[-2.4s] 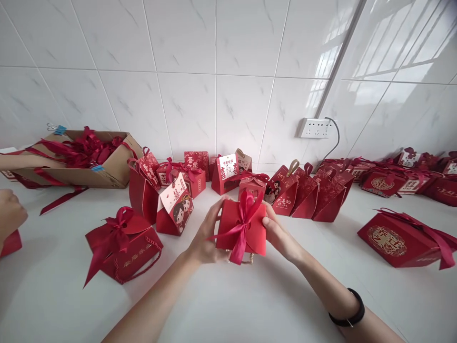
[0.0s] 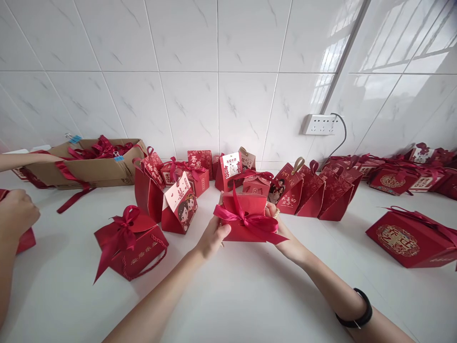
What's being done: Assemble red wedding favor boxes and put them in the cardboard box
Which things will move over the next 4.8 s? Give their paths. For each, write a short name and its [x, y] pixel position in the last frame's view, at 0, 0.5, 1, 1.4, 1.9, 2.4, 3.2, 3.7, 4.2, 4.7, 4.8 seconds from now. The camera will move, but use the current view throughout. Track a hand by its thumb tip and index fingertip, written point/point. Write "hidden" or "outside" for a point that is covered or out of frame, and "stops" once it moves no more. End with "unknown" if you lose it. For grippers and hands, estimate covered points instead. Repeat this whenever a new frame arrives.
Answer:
left hand: [231, 223]/[236, 214] [232, 223]/[236, 213] [229, 222]/[235, 211] [233, 221]/[242, 209] [233, 222]/[242, 208] [232, 222]/[239, 208] [232, 221]/[237, 205] [232, 222]/[240, 205] [233, 222]/[240, 204] [232, 222]/[239, 201] [233, 222]/[239, 201]

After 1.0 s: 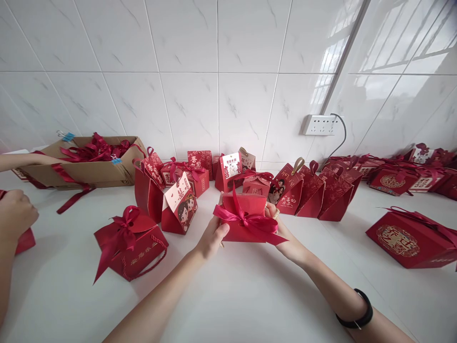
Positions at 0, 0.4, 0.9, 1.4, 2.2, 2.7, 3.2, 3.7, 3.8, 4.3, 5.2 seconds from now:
left hand: [229, 222]/[235, 211] [232, 222]/[242, 209] [233, 222]/[242, 208] [232, 222]/[239, 208] [232, 222]/[237, 205] [232, 222]/[240, 205] [232, 223]/[240, 204] [232, 222]/[239, 202] [232, 222]/[239, 201] [232, 222]/[238, 200] [232, 223]/[233, 198]

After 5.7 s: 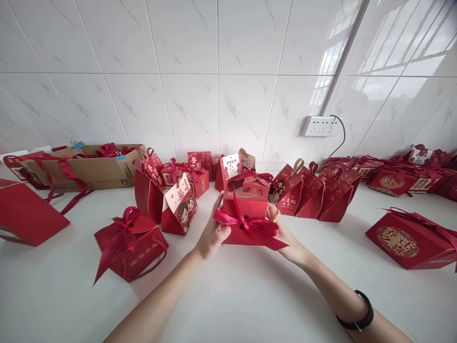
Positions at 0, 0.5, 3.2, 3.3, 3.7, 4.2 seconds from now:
red favor box with ribbon and gold cord handle: [245, 221] [245, 221] [265, 213] [268, 216] [265, 254] [267, 257]
left hand: [232, 224]/[232, 193] [232, 224]/[232, 195] [248, 243]/[244, 209] [241, 232]/[246, 215] [249, 236]/[243, 218] [251, 238]/[248, 230]
right hand: [251, 234]/[255, 204] [253, 228]/[254, 203] [278, 199]/[273, 207] [282, 196]/[275, 209] [265, 208]/[260, 220] [259, 234]/[258, 238]

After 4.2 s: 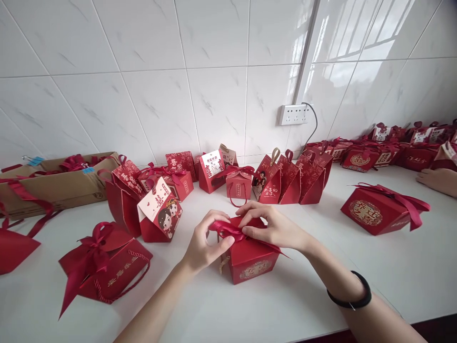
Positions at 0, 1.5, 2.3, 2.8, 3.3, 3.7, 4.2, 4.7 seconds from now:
left hand: [233, 235]/[231, 227] [238, 246]/[249, 236] [240, 252]/[251, 234] [239, 256]/[259, 240] [240, 255]/[257, 237] stops
right hand: [241, 230]/[240, 234] [252, 214]/[254, 210] [246, 207]/[253, 205] [246, 206]/[256, 212] [243, 211]/[250, 218] [243, 219]/[242, 226] [244, 225]/[248, 230] [247, 218]/[250, 225]

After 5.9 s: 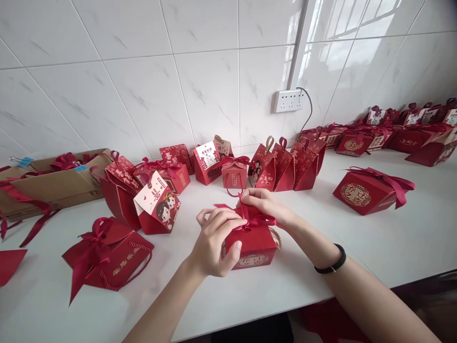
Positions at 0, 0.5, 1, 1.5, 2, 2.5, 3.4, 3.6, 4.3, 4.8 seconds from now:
red favor box with ribbon and gold cord handle: [250, 238] [250, 238] [249, 238] [249, 237] [248, 237] [248, 236] [243, 233] [234, 225] [220, 218] [252, 228]
left hand: [238, 239]/[247, 225] [238, 238]/[248, 222] [237, 236]/[250, 224] [238, 239]/[249, 220] [219, 210]/[221, 214] [217, 206]/[213, 222] [210, 202]/[210, 203] [204, 200]/[205, 201] [182, 197]/[185, 200] [154, 198]/[153, 200]
right hand: [238, 197]/[245, 205] [240, 202]/[247, 208] [241, 196]/[248, 204] [261, 189]/[278, 204] [268, 232]/[282, 228] [263, 221]/[279, 237] [267, 222]/[283, 229] [273, 217]/[291, 225] [308, 184]/[327, 199] [361, 176]/[365, 192]

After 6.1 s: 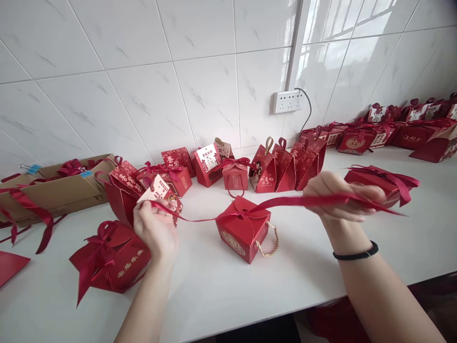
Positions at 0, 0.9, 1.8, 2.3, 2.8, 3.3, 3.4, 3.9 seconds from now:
left hand: [152, 201]/[151, 202] [249, 253]/[240, 209] [230, 224]/[223, 226] [225, 216]/[222, 225] [224, 218]/[221, 228] [226, 220]/[223, 230] stops
right hand: [365, 168]/[359, 209] [246, 213]/[246, 215] [244, 209]/[246, 215] [247, 209]/[246, 212] [252, 209]/[251, 214] [254, 212]/[262, 218] [258, 215]/[273, 222] [251, 205]/[247, 215]

